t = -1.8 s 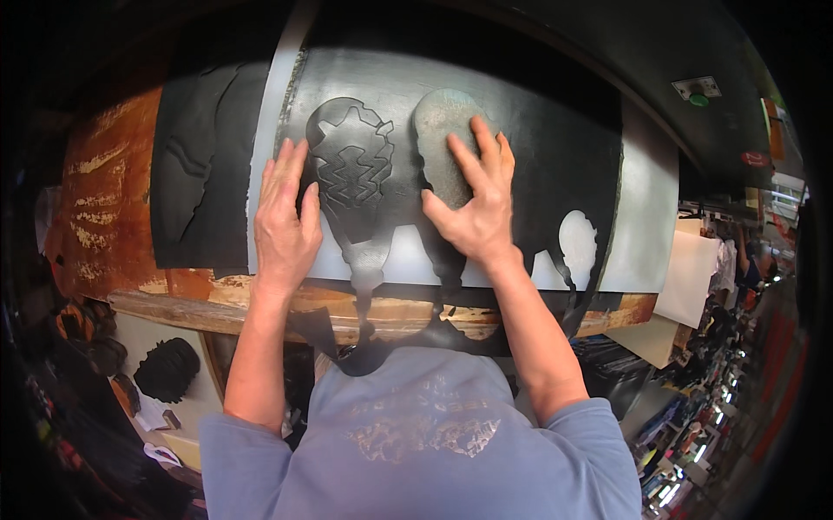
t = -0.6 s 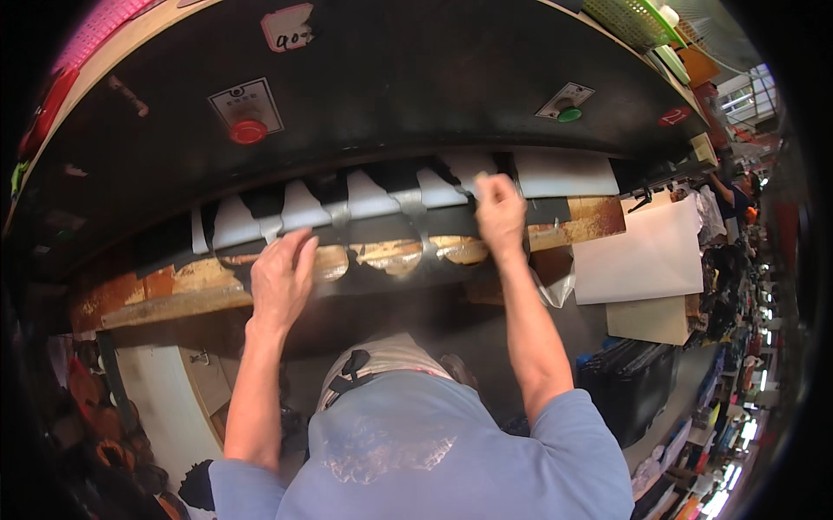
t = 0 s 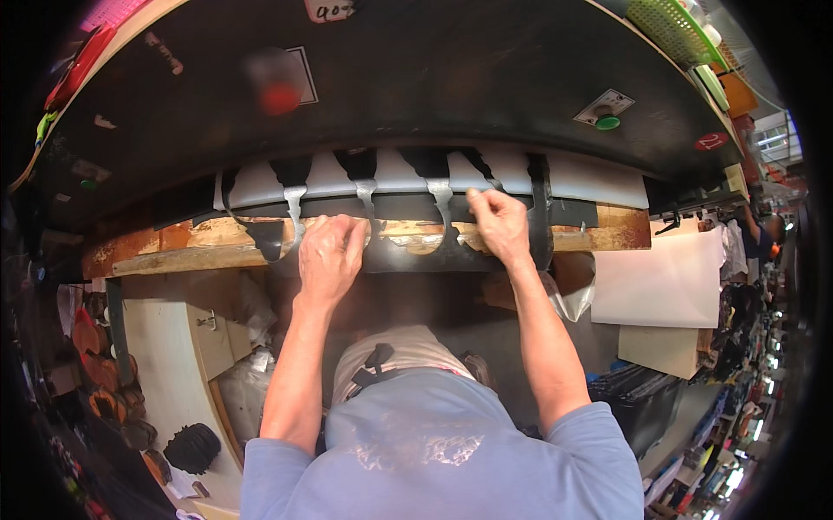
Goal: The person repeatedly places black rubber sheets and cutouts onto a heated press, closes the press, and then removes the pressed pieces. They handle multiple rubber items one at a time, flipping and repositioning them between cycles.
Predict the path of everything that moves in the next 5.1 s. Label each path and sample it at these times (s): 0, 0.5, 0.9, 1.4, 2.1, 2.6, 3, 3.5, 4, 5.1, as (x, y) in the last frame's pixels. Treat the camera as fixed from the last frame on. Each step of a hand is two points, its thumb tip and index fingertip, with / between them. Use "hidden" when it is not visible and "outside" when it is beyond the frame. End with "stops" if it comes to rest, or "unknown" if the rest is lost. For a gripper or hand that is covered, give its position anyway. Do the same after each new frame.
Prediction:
sole-shaped metal cutting die: hidden (336, 151) (426, 130) (418, 139) hidden hidden hidden (429, 219) (483, 244) (493, 211)
large black rubber sheet: (388, 201) (397, 159) (380, 154) (381, 153) (402, 199) (386, 193) (378, 202) (396, 237) (396, 224) (392, 247)
worn wooden sliding press tray: (377, 239) (349, 254) (349, 254) (368, 252) (399, 223) (374, 221) (372, 288) (399, 361) (399, 356) (404, 357)
left hand: (362, 226)/(357, 231) (299, 159)/(300, 133) (310, 166)/(311, 138) (343, 246)/(340, 245) (359, 208)/(351, 208) (365, 204)/(351, 204) (369, 274)/(357, 273) (384, 337)/(381, 334) (342, 289)/(341, 266) (358, 349)/(355, 348)
right hand: (470, 192)/(475, 213) (327, 153)/(343, 106) (404, 149)/(419, 112) (412, 143)/(432, 114) (496, 192)/(502, 203) (472, 212)/(475, 215) (474, 254)/(480, 253) (416, 259)/(437, 209) (460, 258)/(495, 205) (515, 220)/(533, 206)

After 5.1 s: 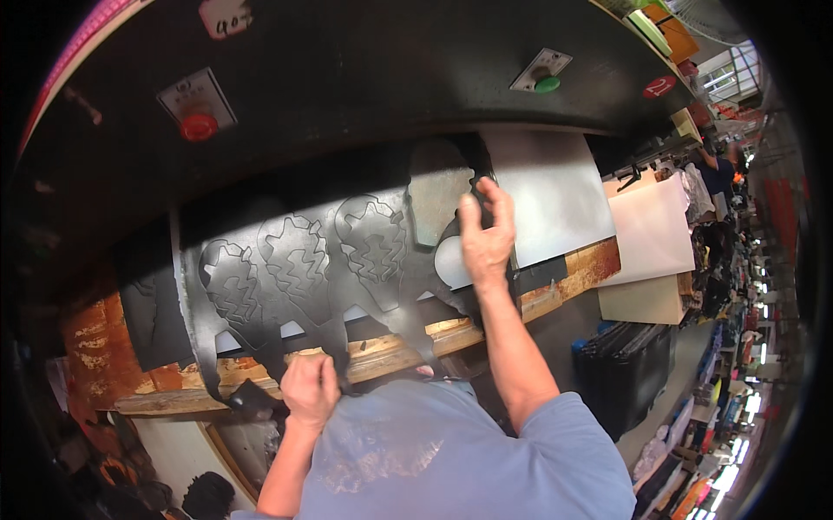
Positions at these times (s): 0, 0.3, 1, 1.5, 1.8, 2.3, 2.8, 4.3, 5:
sole-shaped metal cutting die: (439, 192) (433, 195) (433, 195) (433, 195) (436, 178) (494, 213) (526, 236) stops
large black rubber sheet: (341, 247) (346, 280) (349, 298) (326, 283) (297, 248) (297, 248) (285, 246) (284, 279) (300, 259)
black rubber sole cutouts: (230, 283) (230, 283) (230, 283) (230, 283) (230, 283) (230, 283) (243, 288) (271, 212) (313, 147)
worn wooden sliding press tray: (377, 357) (367, 330) (353, 293) (357, 323) (387, 389) stops
left hand: (332, 361)/(327, 360) (318, 341)/(313, 344) (315, 320)/(309, 330) (331, 334)/(324, 341) (303, 348)/(298, 343) (235, 355)/(231, 343) (237, 330)/(237, 319) (230, 341)/(240, 335) (298, 340)/(277, 309)
right hand: (462, 195)/(478, 178) (516, 133)/(516, 134) (466, 247)/(475, 265) (461, 211)/(473, 205) (402, 189)/(437, 145) (472, 203)/(495, 170) (327, 286)/(316, 238) (263, 206)/(265, 217) (343, 125)/(329, 149)

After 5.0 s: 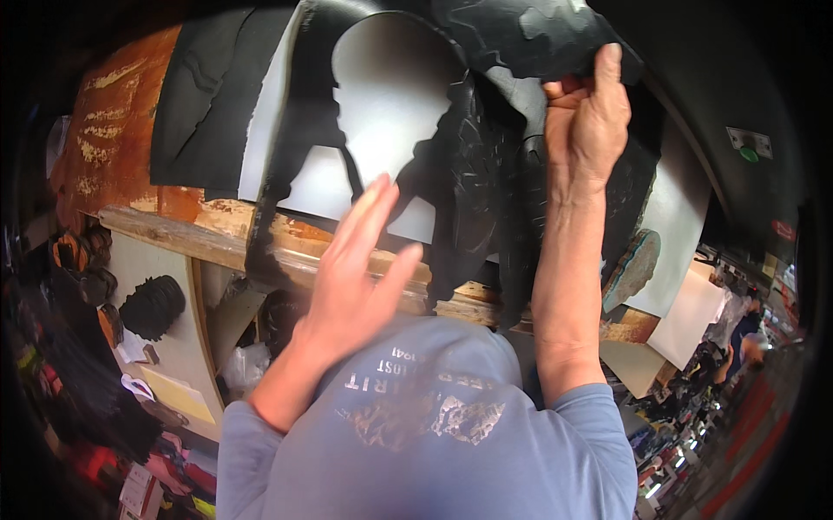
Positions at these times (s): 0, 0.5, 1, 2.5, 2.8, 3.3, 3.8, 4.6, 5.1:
large black rubber sheet: (462, 156) (462, 156) (464, 169) (500, 173) (502, 178) (502, 178) (503, 170) (469, 156) (469, 156)
black rubber sole cutouts: (540, 36) (470, 165) (449, 166) (537, 201) (574, 198) (612, 194) (619, 193) (619, 196) (416, 263)
left hand: (397, 254)/(390, 202) (382, 234)/(391, 216) (396, 246)/(412, 237) (488, 256)/(497, 269) (486, 261)/(499, 263) (551, 216)/(546, 212) (583, 204)/(575, 206) (595, 193)/(574, 186) (406, 256)/(394, 208)
right hand: (618, 62)/(579, 65) (507, 187)/(510, 157) (455, 240)/(438, 196) (500, 279)/(519, 228) (593, 210)/(581, 207) (586, 214)/(602, 195) (572, 223)/(599, 193) (623, 236)/(637, 219) (462, 200)/(457, 134)

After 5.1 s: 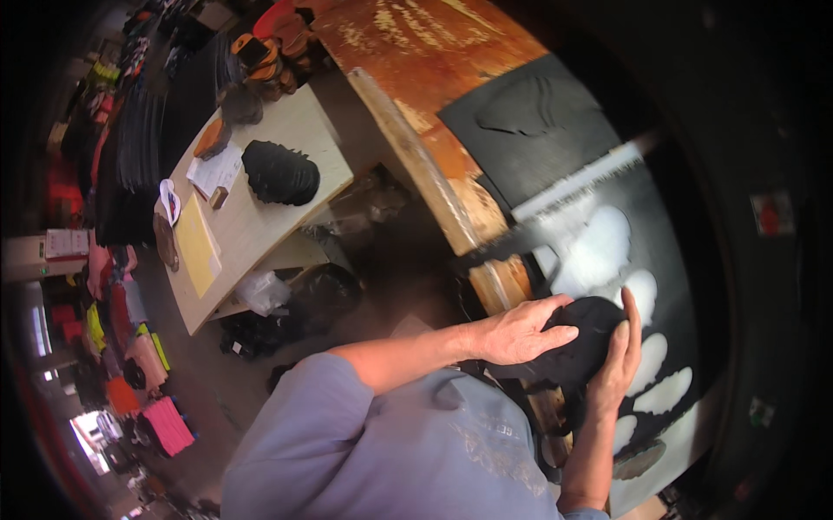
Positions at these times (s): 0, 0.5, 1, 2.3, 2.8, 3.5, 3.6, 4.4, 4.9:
sole-shaped metal cutting die: (638, 460) (638, 460) hidden (648, 456) (647, 267) (620, 224) (617, 225) (608, 206) (609, 207)
large black rubber sheet: (618, 318) (617, 317) (625, 324) (617, 324) (622, 307) (622, 307) (622, 307) (605, 317) (591, 317)
black rubber sole cutouts: (573, 341) (287, 236) (268, 208) (268, 216) stops
worn wooden sliding press tray: (495, 279) (495, 279) (495, 279) (495, 279) (495, 279) (495, 279) (495, 279) (538, 348) (566, 331)
left hand: (569, 332)/(567, 301) (287, 245)/(296, 236) (280, 237)/(274, 224) (566, 379)/(552, 373) (551, 299)/(560, 289) (571, 232)/(597, 194) (569, 235)/(595, 198) (530, 297)/(517, 294) (556, 293)/(548, 285)
right hand: (624, 325)/(634, 290) (558, 265)/(560, 254) (575, 275)/(573, 267) (635, 452)/(670, 447) (633, 315)/(626, 267) (574, 272)/(632, 219) (573, 272)/(626, 219) (718, 454)/(711, 442) (635, 397)/(620, 403)

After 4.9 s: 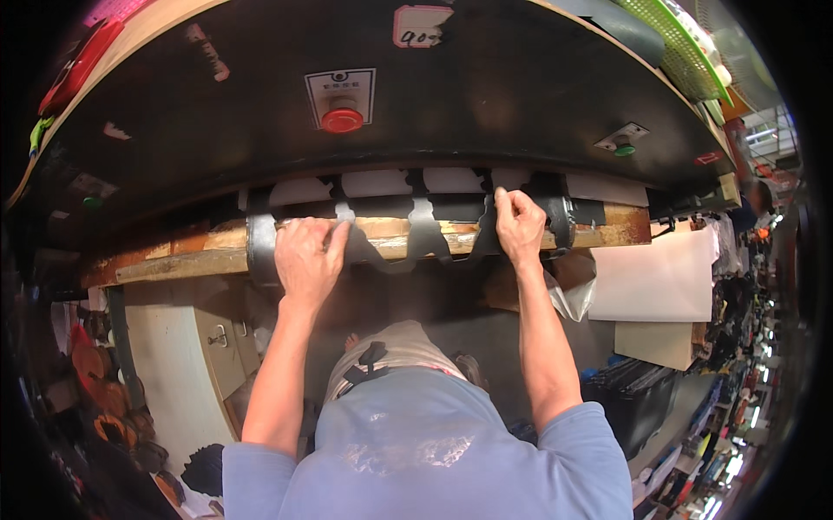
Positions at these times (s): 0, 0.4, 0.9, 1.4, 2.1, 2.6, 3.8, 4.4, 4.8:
sole-shaped metal cutting die: (304, 148) (303, 148) (302, 148) (372, 113) (371, 126) hidden (365, 138) (439, 134) (443, 136)
large black rubber sheet: (410, 208) (407, 214) (403, 185) (403, 185) (412, 187) (412, 213) (412, 165) (412, 165) (410, 180)
worn wooden sliding press tray: (384, 237) (372, 236) (337, 249) (337, 249) (388, 257) (399, 246) (386, 243) (386, 243) (402, 259)
left hand: (342, 230)/(330, 234) (346, 227)/(334, 233) (287, 207)/(284, 184) (281, 192)/(273, 155) (334, 245)/(330, 246) (342, 210)/(333, 223) (325, 166)/(325, 141) (329, 188)/(332, 159) (358, 246)/(361, 236)
right hand: (499, 192)/(502, 210) (524, 186)/(516, 201) (302, 180)/(317, 133) (370, 167)/(372, 113) (457, 124)/(465, 114) (511, 196)/(514, 208) (346, 169)/(362, 119) (428, 182)/(437, 136) (566, 114)/(562, 118)

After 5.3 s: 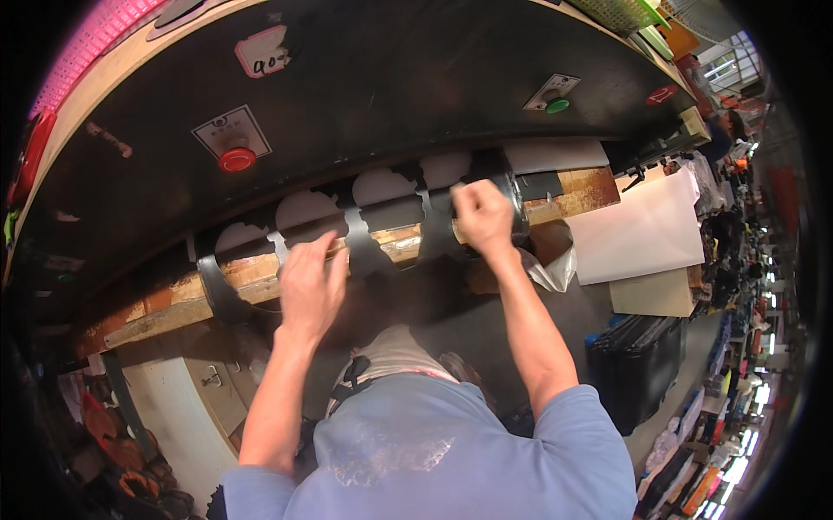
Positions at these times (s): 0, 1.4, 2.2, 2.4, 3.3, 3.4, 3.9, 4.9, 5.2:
sole-shaped metal cutting die: hidden (369, 155) (402, 129) (407, 119) (404, 131) (404, 133) (402, 140) (430, 113) (427, 117)
large black rubber sheet: (358, 227) (354, 174) (354, 174) (355, 182) (364, 200) (363, 201) (356, 205) (362, 169) (362, 169)
worn wooden sliding press tray: (364, 253) (364, 299) (364, 299) (373, 288) (386, 250) (386, 250) (388, 265) stops
left hand: (344, 256)/(332, 237) (316, 178)/(315, 150) (312, 199)/(314, 179) (342, 267)/(347, 263) (334, 209)/(329, 243) (333, 211)/(322, 245) (335, 265)/(326, 285) (332, 183)/(323, 149) (328, 182)/(322, 152)
right hand: (458, 182)/(465, 191) (366, 203)/(381, 142) (411, 173)/(415, 116) (437, 134)/(451, 109) (445, 216)/(460, 213) (441, 226)/(458, 226) (446, 266)/(470, 263) (433, 141)/(433, 101) (433, 146)/(432, 104)

